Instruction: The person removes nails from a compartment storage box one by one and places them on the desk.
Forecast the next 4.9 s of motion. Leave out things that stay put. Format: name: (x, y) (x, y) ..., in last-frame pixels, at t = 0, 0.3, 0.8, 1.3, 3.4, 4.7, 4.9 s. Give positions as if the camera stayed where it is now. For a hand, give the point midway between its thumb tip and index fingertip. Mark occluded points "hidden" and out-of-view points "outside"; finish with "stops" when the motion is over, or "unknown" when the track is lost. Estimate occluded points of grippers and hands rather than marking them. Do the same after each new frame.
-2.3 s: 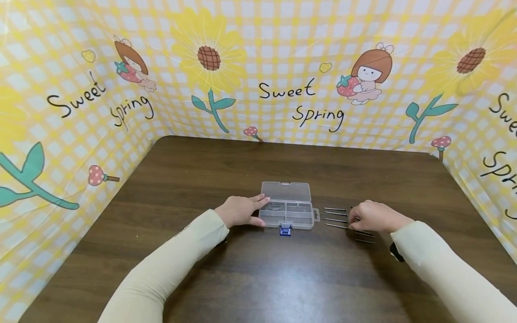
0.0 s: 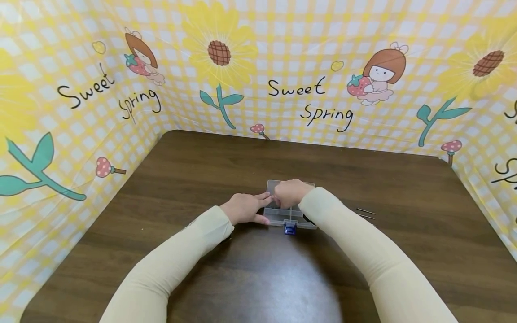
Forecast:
small dark metal nail: hidden hidden hidden (283, 200) (373, 224) (367, 245) (367, 246)
right hand: (273, 206) (273, 206) (274, 205) (277, 202) (365, 227) (362, 246) (359, 241)

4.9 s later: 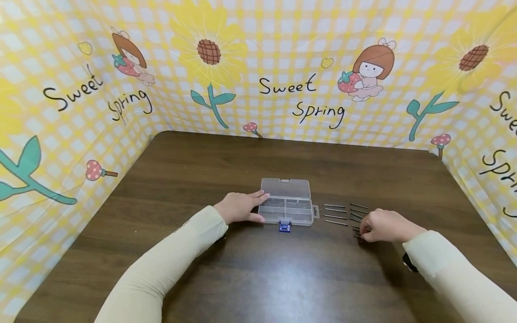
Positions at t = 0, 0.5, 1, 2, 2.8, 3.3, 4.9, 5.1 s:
small dark metal nail: hidden hidden hidden hidden hidden (277, 198) (357, 190) (359, 192)
right hand: (353, 236) (338, 219) (307, 202) (269, 206) (270, 205) (273, 202) (349, 194) (352, 195)

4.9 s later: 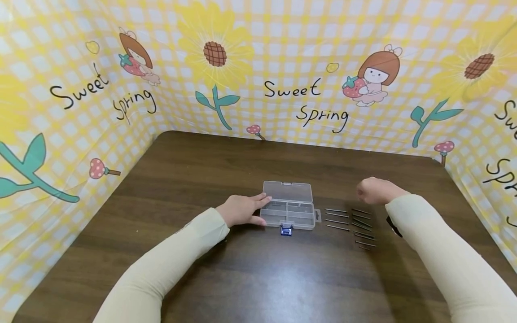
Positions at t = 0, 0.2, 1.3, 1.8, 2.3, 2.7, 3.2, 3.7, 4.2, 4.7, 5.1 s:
small dark metal nail: (359, 195) (362, 197) (358, 204) stops

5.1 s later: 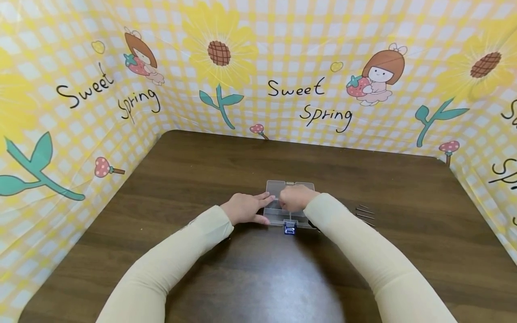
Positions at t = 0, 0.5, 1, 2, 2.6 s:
small dark metal nail: hidden (289, 203) (313, 210) (370, 249) (369, 254)
right hand: (276, 208) (281, 206) (308, 211) (363, 248) (363, 252)

